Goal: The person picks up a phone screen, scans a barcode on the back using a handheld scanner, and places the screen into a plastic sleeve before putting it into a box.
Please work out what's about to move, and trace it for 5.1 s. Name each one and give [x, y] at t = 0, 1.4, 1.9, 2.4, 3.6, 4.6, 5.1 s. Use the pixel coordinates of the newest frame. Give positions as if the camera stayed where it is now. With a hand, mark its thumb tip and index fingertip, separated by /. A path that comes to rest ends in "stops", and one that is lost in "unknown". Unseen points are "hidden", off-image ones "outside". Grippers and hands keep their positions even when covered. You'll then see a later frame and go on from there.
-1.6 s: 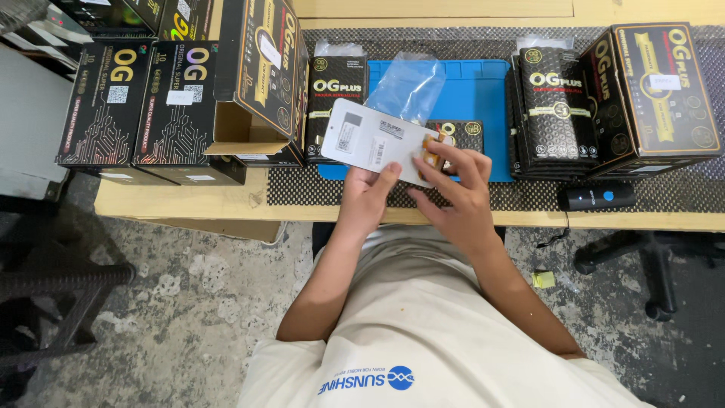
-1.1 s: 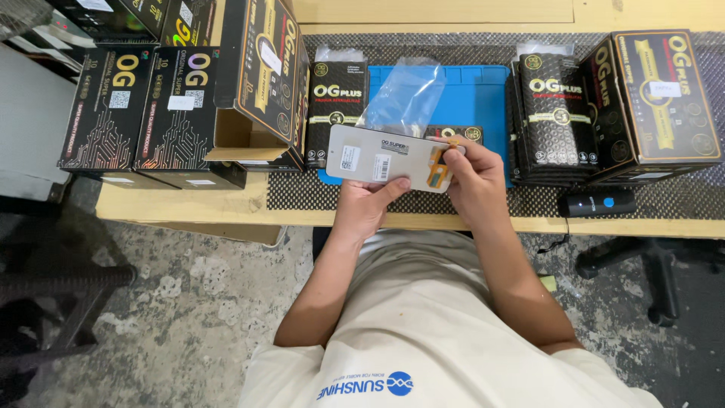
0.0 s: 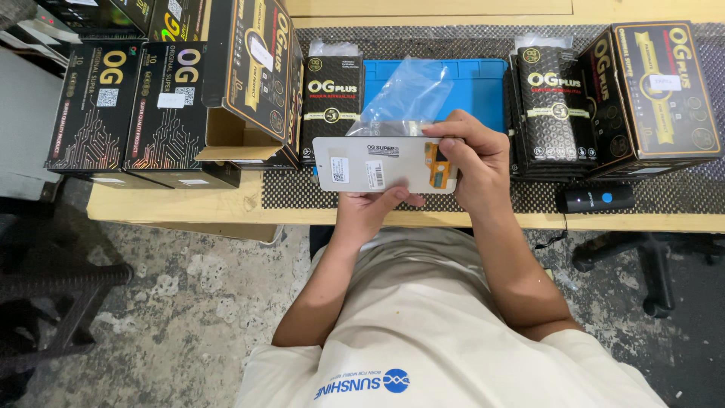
left hand: [413, 188]/[411, 174] [402, 197]/[399, 180] [394, 190]/[392, 174] [389, 187]/[389, 171] [383, 183]/[384, 171] [395, 172]/[398, 168] [389, 179]/[394, 181]
right hand: [440, 143]/[428, 131] [436, 141]/[428, 132] [471, 140]/[432, 120] [445, 146]/[431, 114] [434, 200]/[435, 135] [462, 159]/[459, 121] [424, 220]/[423, 156]

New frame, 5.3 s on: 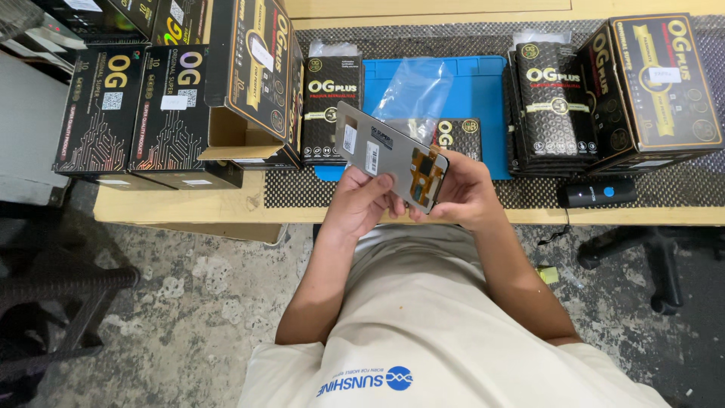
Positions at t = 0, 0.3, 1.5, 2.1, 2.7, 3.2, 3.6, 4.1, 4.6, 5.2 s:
phone screen with orange flex cable: [390, 156] [397, 158] [381, 188] [380, 187] [385, 186] [382, 187] [373, 183] [373, 184] [386, 191] [401, 167]
clear plastic sleeve: [410, 101] [412, 102] [401, 115] [399, 117] [401, 118] [409, 123] [404, 116] [402, 115] [386, 118] [389, 115]
left hand: [390, 182]/[394, 182] [395, 186]/[400, 183] [391, 191]/[385, 175] [392, 189]/[384, 174] [410, 189]/[396, 181] [413, 190]/[401, 180] [416, 190]/[411, 177] [417, 183]/[411, 168] [418, 179]/[410, 156] [401, 172]/[408, 173]
right hand: [422, 222]/[418, 161] [445, 206]/[440, 146] [456, 194]/[423, 189] [456, 196]/[423, 184] [446, 201]/[431, 192] [426, 201]/[417, 185] [395, 197]/[389, 185] [354, 200]/[354, 187] [378, 196]/[380, 185] [394, 174]/[401, 151]

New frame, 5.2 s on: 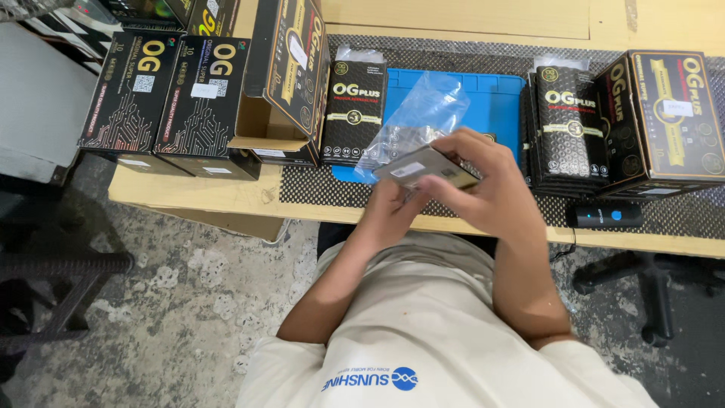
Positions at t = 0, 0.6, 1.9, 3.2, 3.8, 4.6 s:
phone screen with orange flex cable: [425, 172] [422, 164] [444, 168] [484, 130] stops
clear plastic sleeve: [416, 122] [430, 115] [417, 143] [420, 153] stops
left hand: [422, 179]/[428, 180] [383, 170]/[357, 138] [440, 206]/[438, 190] [449, 213]/[462, 199] [445, 206]/[463, 193] [433, 200]/[447, 184]
right hand: [421, 178]/[429, 157] [447, 195]/[443, 177] [451, 203]/[441, 166] [480, 166]/[482, 148] [474, 161]/[486, 139] [476, 161]/[488, 139]

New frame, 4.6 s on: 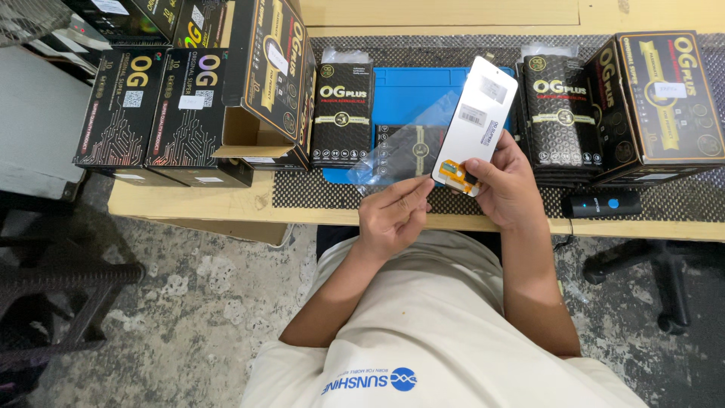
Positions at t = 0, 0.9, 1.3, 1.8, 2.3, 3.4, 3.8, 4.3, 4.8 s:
phone screen with orange flex cable: [475, 126] [454, 131] [426, 140] [394, 124] [395, 124] [418, 141] [425, 152] [413, 153] [410, 152]
clear plastic sleeve: [406, 150] [408, 149] [467, 144] [458, 141] [459, 140] [458, 169] [467, 163] stops
left hand: [420, 200]/[433, 183] [429, 188]/[419, 156] [433, 190]/[424, 159] [416, 176]/[401, 140] [420, 177]/[408, 147] [430, 198]/[370, 128] [444, 209]/[414, 137] [433, 211]/[381, 137] [433, 211]/[382, 140]
right hand: [464, 158]/[476, 135] [444, 172]/[463, 147] [434, 184]/[442, 145] [425, 175]/[415, 164] [436, 170]/[418, 162] [457, 134]/[445, 116] [456, 151]/[448, 120] [616, 215]/[621, 204] [599, 221]/[609, 193]

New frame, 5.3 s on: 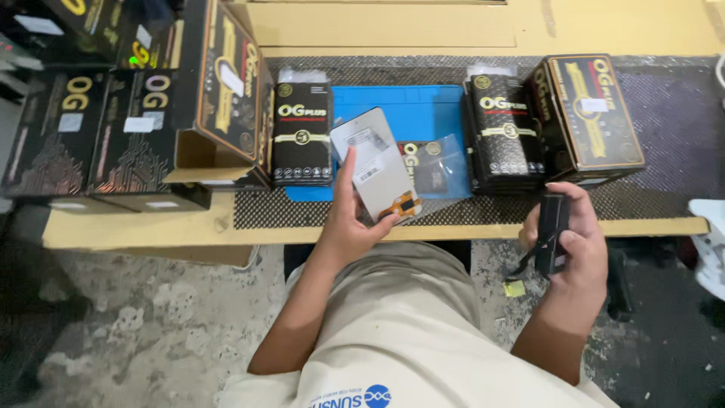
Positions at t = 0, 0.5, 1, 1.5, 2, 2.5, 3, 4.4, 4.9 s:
phone screen with orange flex cable: [376, 164] [376, 169] [378, 169] [379, 170] [384, 166] [384, 167] [384, 162] [521, 200] [554, 198]
clear plastic sleeve: [426, 179] [423, 185] [425, 181] [423, 180] [431, 180] [430, 176] [428, 179] [422, 173] [404, 202]
black handheld barcode scanner: [552, 233] [512, 261] [452, 264] [477, 255] [549, 214] [553, 202] [554, 205] hidden hidden
left hand: [395, 215]/[353, 152] [395, 217]/[356, 151] [397, 218]/[365, 154] [397, 219]/[366, 154] [397, 218]/[357, 152] [397, 217]/[386, 169] [394, 213]/[369, 159] [424, 195]/[409, 176] [400, 189]/[406, 166]
right hand: [562, 232]/[551, 190] [483, 268]/[508, 239] [466, 266]/[444, 252] [489, 244]/[472, 239] [557, 234]/[538, 193] [555, 211]/[550, 197] [553, 223]/[557, 200] [510, 217]/[514, 192] [536, 217]/[547, 192]

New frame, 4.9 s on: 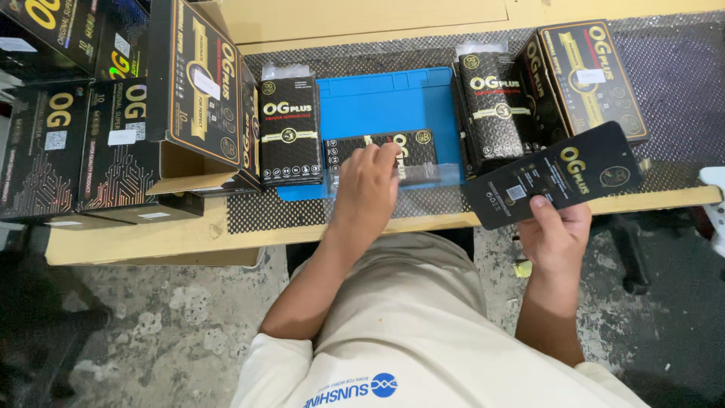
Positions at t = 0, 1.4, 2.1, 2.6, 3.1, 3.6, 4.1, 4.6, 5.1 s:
phone screen with orange flex cable: [553, 177] [459, 138] [436, 146] [415, 173] [440, 118] [400, 148] [402, 159] [400, 152] [416, 163]
clear plastic sleeve: [399, 193] [406, 232] [408, 189] [427, 151] [450, 105] [414, 133] [406, 151] [402, 148] [424, 161]
left hand: [394, 179]/[398, 155] [417, 214]/[413, 196] [393, 146]/[401, 131] [409, 133]/[422, 116] [351, 172]/[366, 122] [314, 122]/[322, 111] [314, 132]/[324, 111] [333, 130]/[333, 128] [359, 165]/[333, 121]
right hand: [536, 197]/[546, 170] [457, 161]/[446, 145] [434, 156]/[440, 65] [448, 134]/[446, 62] [510, 74]/[519, 55] [476, 120]/[483, 68] [481, 136]/[470, 118] [469, 119]/[465, 119] [476, 142]/[494, 99]

